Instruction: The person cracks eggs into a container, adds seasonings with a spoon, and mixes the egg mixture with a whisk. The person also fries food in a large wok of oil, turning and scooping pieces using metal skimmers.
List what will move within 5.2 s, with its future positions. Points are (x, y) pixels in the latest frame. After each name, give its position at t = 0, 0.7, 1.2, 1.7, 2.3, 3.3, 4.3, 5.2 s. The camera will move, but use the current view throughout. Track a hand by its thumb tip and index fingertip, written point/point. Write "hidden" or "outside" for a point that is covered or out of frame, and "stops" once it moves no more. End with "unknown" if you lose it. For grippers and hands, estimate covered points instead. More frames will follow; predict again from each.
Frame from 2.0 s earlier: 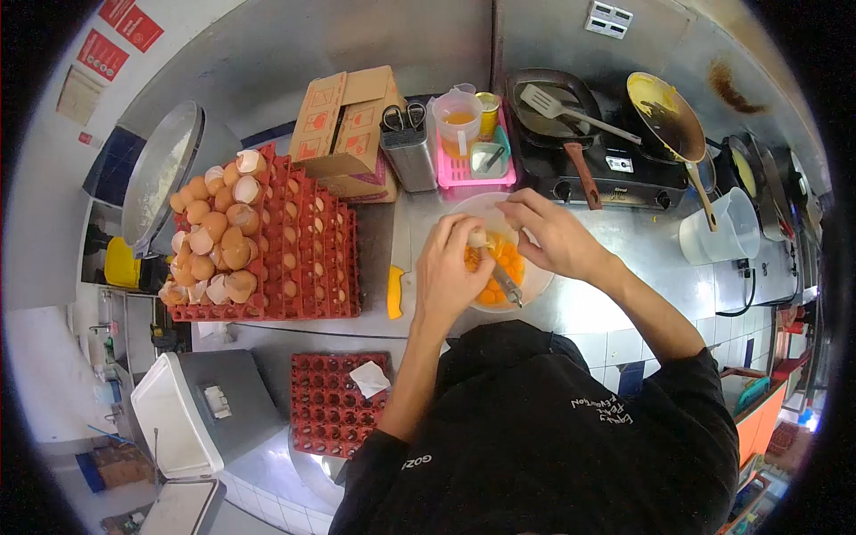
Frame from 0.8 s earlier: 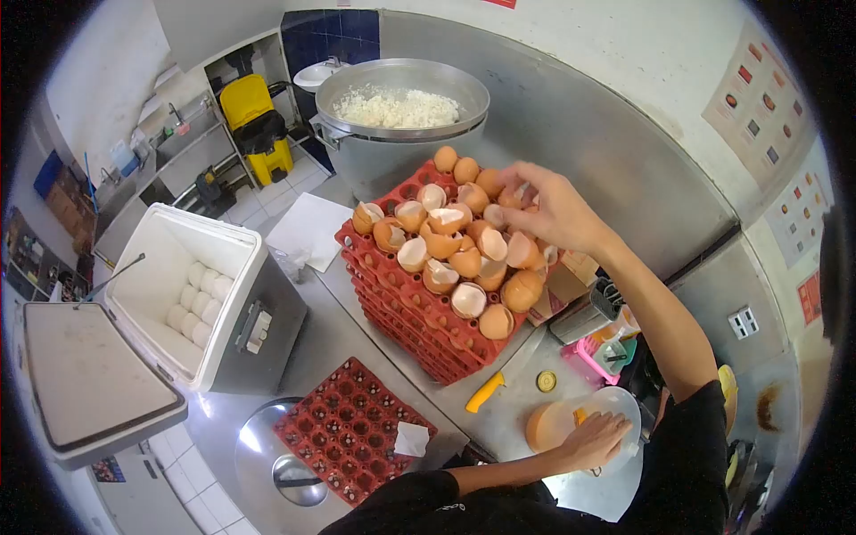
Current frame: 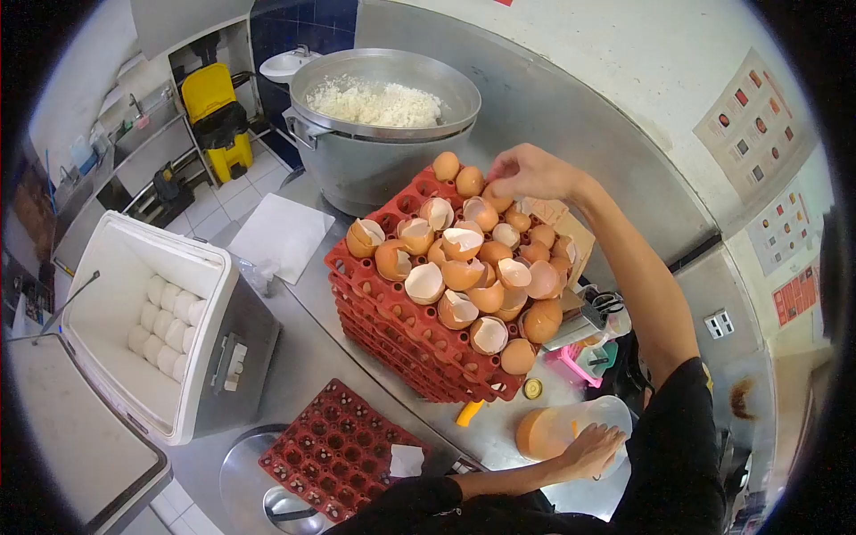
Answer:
brown egg: (498, 195) (656, 395) (636, 449) (642, 449) (644, 446) (616, 425) hidden hidden
brown egg: (469, 181) (469, 181) (469, 181) (469, 181) (469, 181) (469, 181) (469, 181) (658, 362)
left hand: (611, 452)/(617, 435) (611, 449)/(613, 438) (620, 448)/(627, 437) (623, 442)/(630, 431) (630, 451)/(648, 431) (610, 435)/(626, 418) (611, 449)/(612, 434) (614, 446)/(615, 434)
right hand: (497, 194)/(496, 184) (655, 402)/(648, 385) (631, 457)/(643, 440) (636, 459)/(650, 442) (646, 451)/(653, 438) (635, 436)/(645, 420) (513, 190)/(510, 154) (670, 356)/(651, 347)

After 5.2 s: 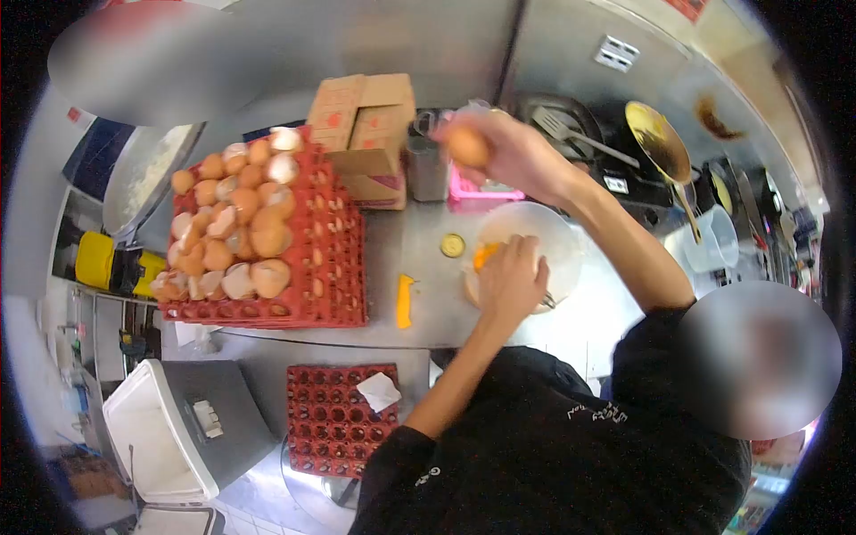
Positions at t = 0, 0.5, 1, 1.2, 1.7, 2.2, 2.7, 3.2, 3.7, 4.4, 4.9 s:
brown egg: (467, 146) (584, 249) (597, 241) (591, 242) (553, 247) (553, 247) (534, 237) (419, 138) hidden hidden hidden
brown egg: (183, 181) (183, 181) (183, 181) (183, 181) (183, 181) (183, 181) (183, 181) (183, 181) (180, 181) (292, 121) (594, 245)
left hand: (543, 261)/(534, 246) (547, 260)/(542, 245) (551, 262)/(549, 244) (549, 263)/(547, 244) (553, 256)/(551, 230) (559, 262)/(555, 234) (535, 253)/(536, 229) (546, 261)/(534, 242) (537, 267)/(525, 248) (547, 277)/(533, 250) (545, 272)/(540, 253)
right hand: (470, 128)/(439, 139) (583, 265)/(581, 238) (594, 256)/(597, 232) (587, 258)/(589, 235) (558, 256)/(544, 244) (568, 257)/(546, 235) (577, 242)/(559, 210) (431, 161)/(405, 120) (151, 194)/(157, 182) (251, 107)/(241, 129) (593, 253)/(600, 231)

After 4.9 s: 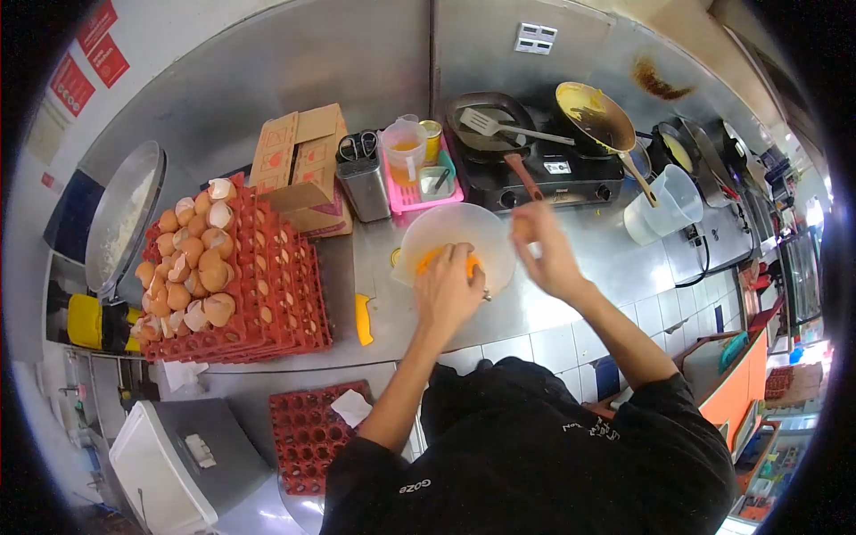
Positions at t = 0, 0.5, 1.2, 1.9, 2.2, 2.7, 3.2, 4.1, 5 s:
brown egg: (523, 230) (503, 231) (467, 244) (480, 233) (424, 190) hidden hidden hidden hidden
left hand: (476, 267)/(468, 248) (477, 272)/(473, 256) (486, 265)/(474, 237) (487, 252)/(464, 232) (471, 256)/(448, 234) (476, 266)/(458, 251) (474, 262)/(458, 255) (468, 278)/(458, 262) (672, 336)/(676, 324)
right hand: (516, 238)/(517, 214) (510, 242)/(509, 224) (480, 257)/(470, 252) (494, 257)/(481, 218) (414, 209)/(401, 182) (146, 254)/(125, 243) (251, 523)/(237, 518) (375, 242)/(376, 235) (683, 368)/(688, 354)

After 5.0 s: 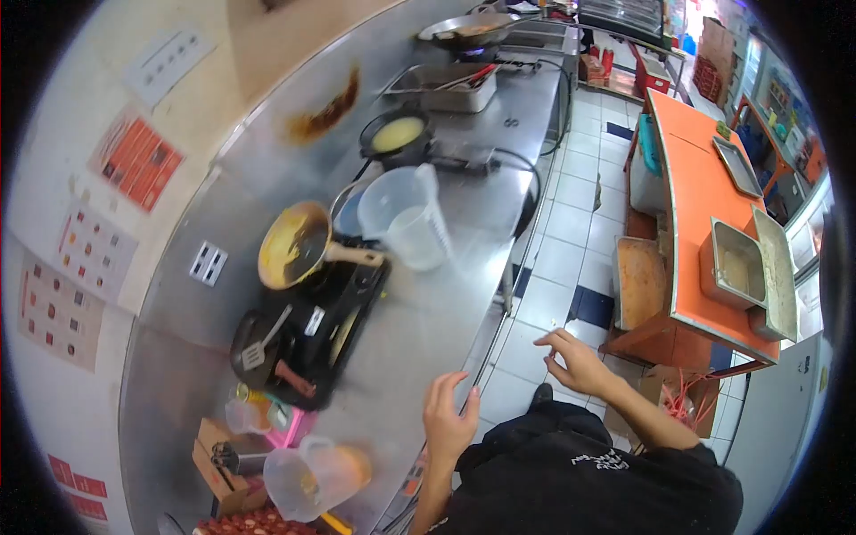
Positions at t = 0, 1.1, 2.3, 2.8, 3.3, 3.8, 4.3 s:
small round mesh skimmer: hidden (488, 41) outside outside outside stops
left hand: (472, 389)/(464, 375) (564, 126)/(558, 121) (527, 21)/(532, 21) (520, 13)/(521, 14) (528, 13)/(526, 18) (533, 17)/(530, 21) (533, 18)/(531, 20)
right hand: (550, 363)/(540, 346) (560, 65)/(557, 59) (513, 4)/(514, 10) outside (507, 6)/(507, 8) (505, 9)/(507, 12) (513, 5)/(510, 5)

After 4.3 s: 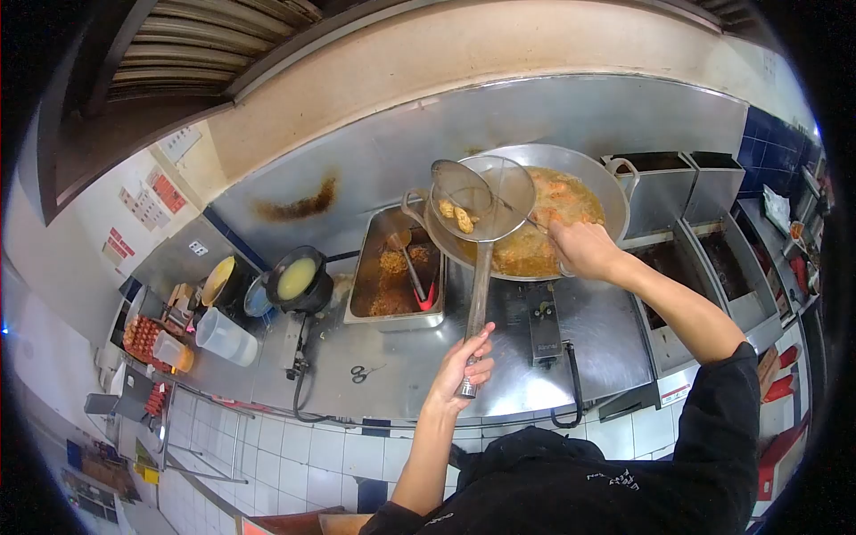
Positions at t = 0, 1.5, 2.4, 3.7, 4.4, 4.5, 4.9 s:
large mesh strainer with thick metal handle: (484, 218) (477, 217) (464, 187) (441, 184) (452, 189) (455, 187) (453, 237)
small round mesh skimmer: (465, 191) (570, 217) (537, 175) (498, 233) (527, 187) (541, 170) (591, 191)
left hand: (481, 333)/(493, 327) (477, 302)/(488, 302) (444, 278)/(464, 277) (396, 288)/(434, 279) (399, 282)/(433, 276) (404, 279)/(437, 274) (425, 281)/(444, 285)
right hand: (556, 242)/(562, 236) (594, 226)/(598, 227) (591, 217)/(597, 224) (575, 259)/(576, 260) (602, 227)/(602, 224) (619, 216)/(619, 210) (644, 199)/(650, 199)

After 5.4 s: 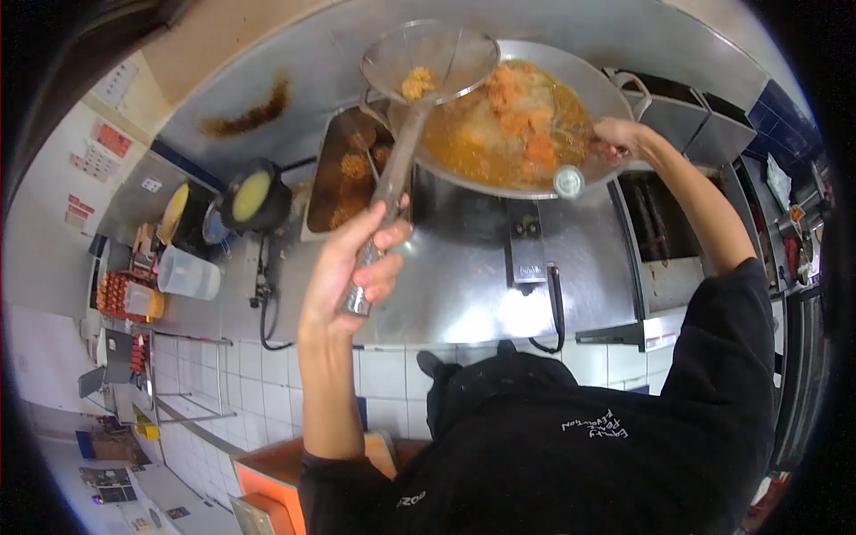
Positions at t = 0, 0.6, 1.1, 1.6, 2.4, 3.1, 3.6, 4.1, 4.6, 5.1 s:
large mesh strainer with thick metal handle: (424, 87) (455, 62) (451, 73) (449, 83) (451, 62) (445, 115) (474, 123) (470, 125) (469, 131) (472, 140)
small round mesh skimmer: (572, 142) (524, 93) (585, 92) (554, 97) (474, 126) (537, 82) (487, 64) (485, 81) (495, 82) (497, 83)
left hand: (375, 207)/(405, 205) (398, 191)/(426, 188) (387, 206)/(425, 202) (380, 215)/(421, 209) (367, 213)/(415, 200) (421, 245)/(431, 247) (445, 252)/(451, 253) (439, 232)/(457, 240) (450, 243)/(473, 244) (478, 271)/(502, 262)
right hand: (584, 137)/(594, 141) (558, 117)/(569, 124) (615, 132)/(620, 143) (620, 155)/(618, 146) (559, 163)/(558, 161) (606, 135)/(610, 144) (581, 137)/(586, 141) (581, 135)/(582, 134) (574, 126)/(573, 123) (581, 124)/(580, 121)

